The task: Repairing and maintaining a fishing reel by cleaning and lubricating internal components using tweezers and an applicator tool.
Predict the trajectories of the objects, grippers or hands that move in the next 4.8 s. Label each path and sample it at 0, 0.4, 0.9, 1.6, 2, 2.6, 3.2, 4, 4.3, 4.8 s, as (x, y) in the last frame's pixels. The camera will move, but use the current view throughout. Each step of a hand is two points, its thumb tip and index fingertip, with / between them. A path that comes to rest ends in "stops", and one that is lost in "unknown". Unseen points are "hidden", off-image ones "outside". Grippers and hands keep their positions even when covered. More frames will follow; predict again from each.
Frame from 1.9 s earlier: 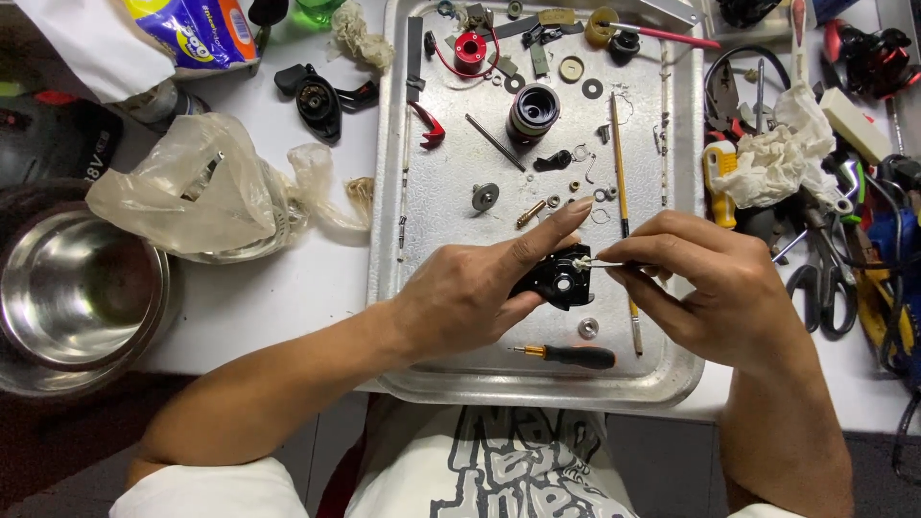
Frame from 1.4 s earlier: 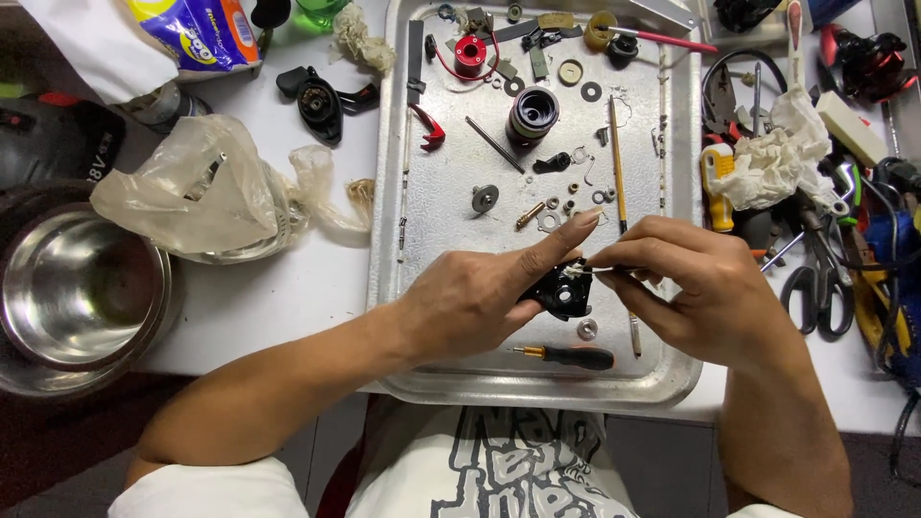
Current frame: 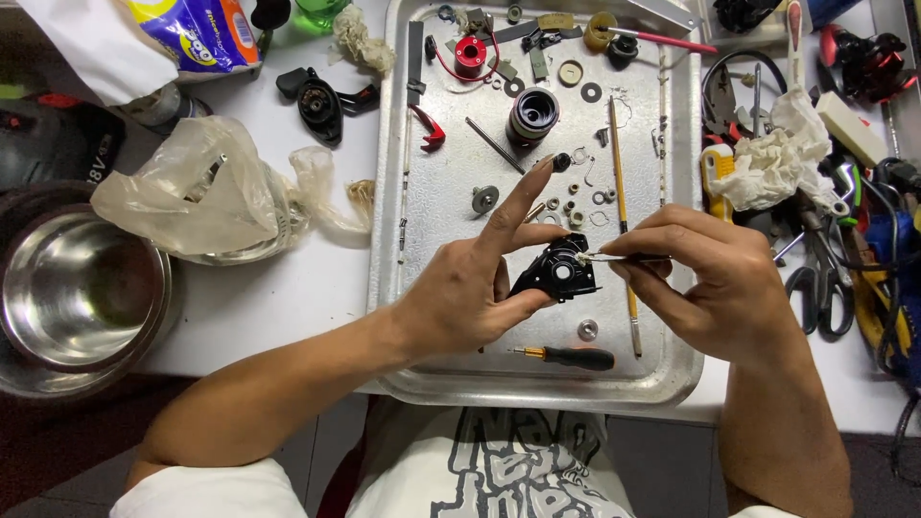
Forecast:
metal tweezers: (622, 258) (609, 267) (614, 271) (621, 262) (608, 283) (564, 290) (564, 266) (597, 258) (601, 256) (607, 275)
small white tissue wad: (583, 256) (570, 266) (577, 274) (584, 266) (573, 288) (545, 290) (545, 270) (560, 259) (561, 255) (573, 278)
left hand: (550, 302)/(535, 171) (548, 308)/(543, 189) (548, 309)/(548, 192) (549, 308)/(541, 175) (546, 305)/(539, 170) (537, 303)/(557, 209) (528, 308)/(558, 201) (545, 299)/(530, 184) (544, 296)/(527, 180) (538, 293)/(526, 182)
right hand: (613, 264)/(606, 249) (602, 278)/(594, 260) (610, 278)/(598, 264) (616, 273)/(606, 256) (601, 288)/(593, 272) (576, 299)/(562, 284) (580, 277)/(568, 266) (591, 267)/(582, 249) (589, 265)/(585, 248) (601, 279)/(593, 268)

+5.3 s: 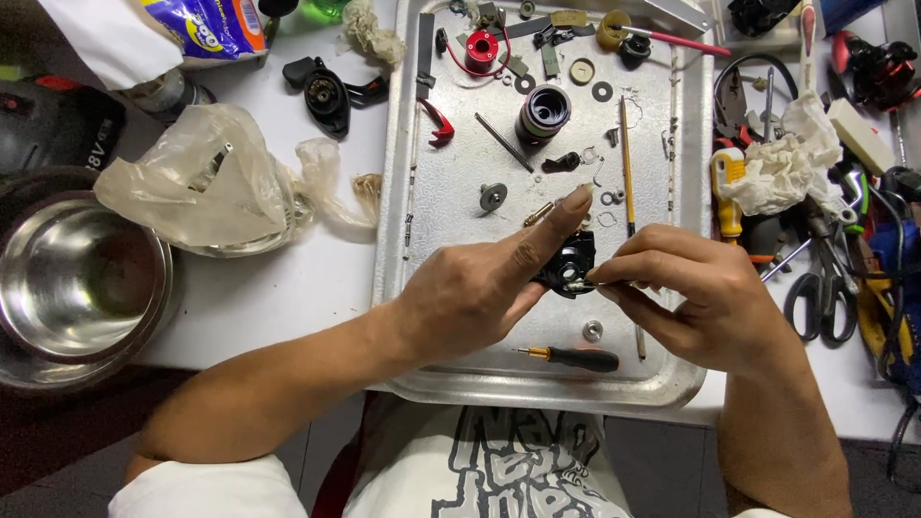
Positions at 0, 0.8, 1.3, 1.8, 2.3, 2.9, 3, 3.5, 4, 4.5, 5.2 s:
black fishing reel body: (567, 263) (569, 261) (565, 261) (566, 262) (571, 274) (575, 275) (575, 276) (571, 274) (575, 280) stops
metal tweezers: (604, 285) (632, 269) (636, 261) (669, 241) (642, 254) (647, 255) (642, 261) (640, 245) (640, 251) (644, 261) (642, 264)
small white tissue wad: (574, 286) (597, 273) (596, 265) (628, 243) (597, 258) (612, 260) (609, 265) (598, 250) (595, 258) (594, 263) (596, 272)
left hand: (546, 281)/(559, 217) (542, 290)/(549, 213) (543, 286)/(542, 190) (547, 286)/(533, 179) (548, 301)/(542, 189) (551, 302)/(538, 180) (555, 302)/(540, 174) (549, 299)/(547, 178) (558, 294)/(592, 255) stops
right hand: (603, 289)/(595, 274) (627, 278)/(625, 266) (626, 270)/(623, 255) (657, 249)/(659, 232) (630, 266)/(622, 248) (650, 264)/(642, 247) (643, 271)/(638, 255) (623, 253)/(628, 235) (621, 258)/(618, 237) (631, 275)/(624, 250) (633, 274)/(627, 255)

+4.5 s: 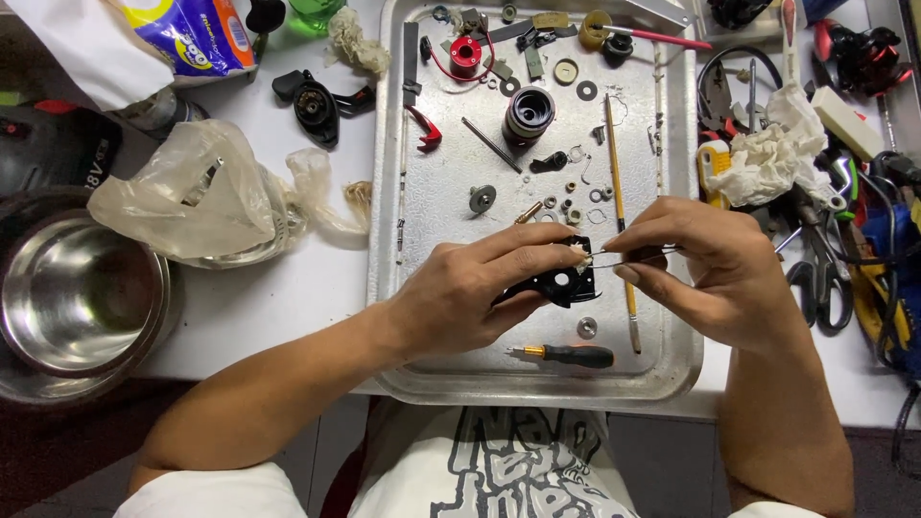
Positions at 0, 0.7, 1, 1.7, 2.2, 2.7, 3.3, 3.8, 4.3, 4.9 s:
black fishing reel body: (563, 281) (564, 284) (561, 278) (572, 337) (570, 325) (559, 282) (563, 270) (555, 270) (551, 268) (562, 288)
metal tweezers: (629, 255) (628, 258) (649, 245) (660, 257) (652, 275) (626, 258) (632, 255) (631, 257) (634, 265) (621, 278)
small white tissue wad: (580, 259) (582, 268) (607, 251) (613, 268) (609, 293) (584, 273) (592, 267) (593, 271) (594, 280) (580, 301)
left hand: (544, 293)/(577, 252) (542, 295)/(575, 250) (539, 305)/(557, 225) (541, 360)/(583, 234) (540, 340)/(577, 239) (539, 310)/(555, 201) (536, 276)/(563, 219) (520, 227)/(548, 234) (516, 245)/(551, 231) (544, 317)/(555, 206)
right hand: (617, 269)/(609, 245) (619, 268)/(612, 250) (644, 255)/(640, 237) (647, 269)/(641, 251) (646, 289)/(635, 273) (622, 268)/(607, 254) (627, 266)/(613, 249) (630, 269)/(615, 251) (632, 274)/(616, 263) (619, 288)/(604, 282)

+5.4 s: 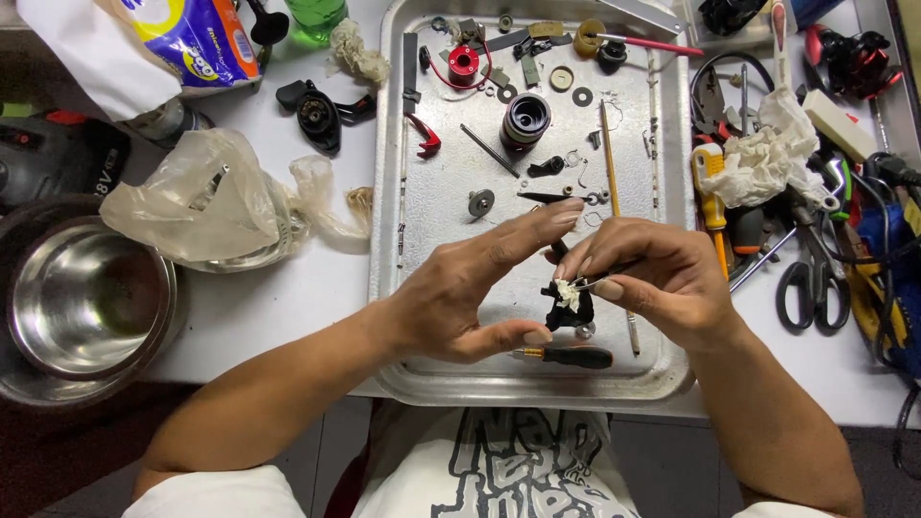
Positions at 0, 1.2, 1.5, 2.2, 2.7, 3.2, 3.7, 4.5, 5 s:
black fishing reel body: (567, 299) (506, 268) (503, 270) (495, 270) (494, 269) (493, 270) (499, 254) (502, 261) (504, 265)
metal tweezers: (604, 276) (616, 260) (579, 273) (549, 277) (563, 271) (562, 266) (569, 273) (561, 281) (565, 284)
small white tissue wad: (567, 295) (570, 266) (531, 275) (513, 278) (522, 278) (522, 267) (526, 271) (525, 284) (520, 291)
left hand: (545, 334)/(560, 221) (509, 213)/(533, 226) (508, 205)/(529, 227) (492, 207)/(510, 229) (492, 203)/(513, 223) (512, 213)/(516, 225) (520, 265)/(514, 233) (535, 283)/(527, 244) (542, 277)/(536, 243)
right hand: (602, 287)/(588, 275) (607, 272)/(603, 257) (565, 281)/(561, 266) (542, 278)/(533, 272) (551, 276)/(550, 254) (554, 268)/(554, 249) (555, 282)/(555, 258) (559, 287)/(549, 270) (564, 287)/(552, 274)

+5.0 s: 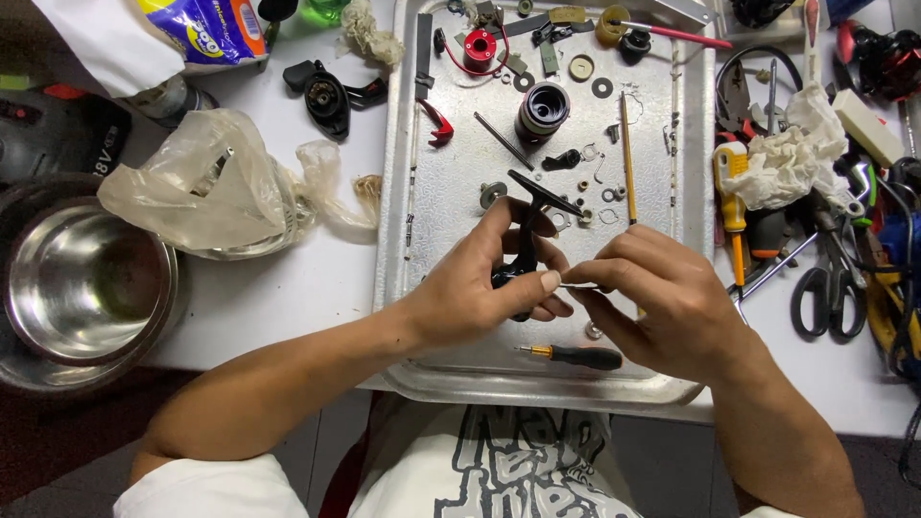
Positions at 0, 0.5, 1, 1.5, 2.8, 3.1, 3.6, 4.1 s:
black fishing reel body: (520, 263) (511, 288) (508, 282) (511, 292) (510, 287) (507, 281) stops
metal tweezers: (583, 285) (567, 296) (566, 292) (573, 272) (571, 282) (569, 275) (571, 277) (580, 263)
small white tissue wad: (535, 290) (530, 296) (527, 291) (533, 272) (533, 287) (530, 276) (532, 280) (542, 262)
left hand: (560, 278)/(553, 241) (546, 233)/(549, 233) (524, 214)/(536, 239) (527, 222)/(549, 249) (509, 207)/(567, 233) (500, 201)/(562, 225) (488, 196)/(562, 220) (488, 197)/(564, 217)
right hand: (581, 288)/(569, 274) (558, 305)/(553, 288) (557, 301)/(549, 287) (563, 284)/(557, 272) (552, 291)/(544, 279) (548, 283)/(539, 268) (553, 284)/(547, 269) (567, 271)/(560, 254)

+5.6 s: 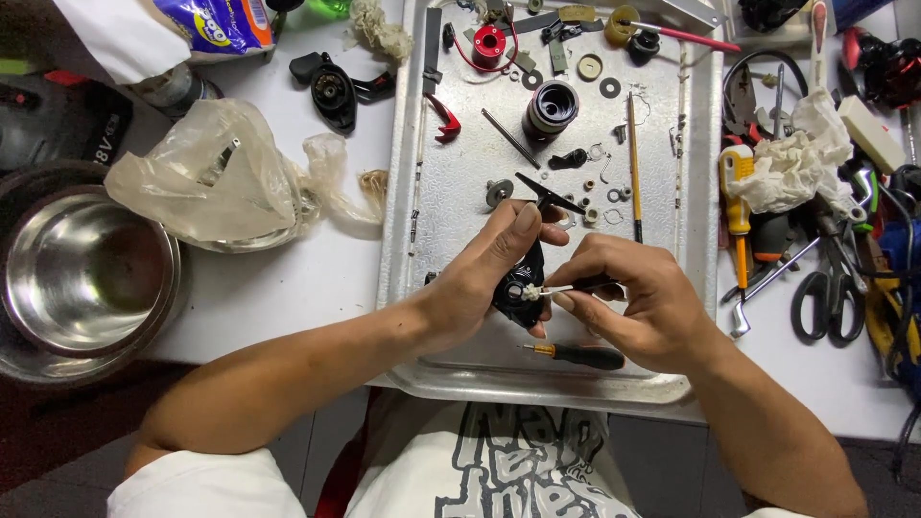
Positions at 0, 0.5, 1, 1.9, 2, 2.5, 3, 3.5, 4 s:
black fishing reel body: (521, 282) (521, 276) (521, 269) (515, 257) stops
metal tweezers: (568, 288) (581, 280) (568, 279) (555, 288) (561, 287) (536, 289) (532, 290) (539, 288) (560, 284)
small white tissue wad: (530, 292) (544, 277) (537, 273) (524, 283) (528, 283) (515, 285) (511, 287) (517, 284) (531, 280)
left hand: (532, 216)/(561, 232) (525, 203)/(551, 212) (518, 207)/(538, 202) (501, 189)/(520, 187) (497, 185)/(520, 184) (503, 200)/(522, 192) (497, 190)/(523, 188) (487, 184)/(515, 179) (488, 188)/(522, 182)
right hand: (560, 295)/(550, 284) (576, 280)/(568, 272) (570, 278)/(557, 276) (551, 284)/(540, 285) (556, 283)/(547, 281) (538, 286)/(526, 281) (539, 287)/(526, 286) (545, 284)/(536, 285) (559, 280)/(550, 281)

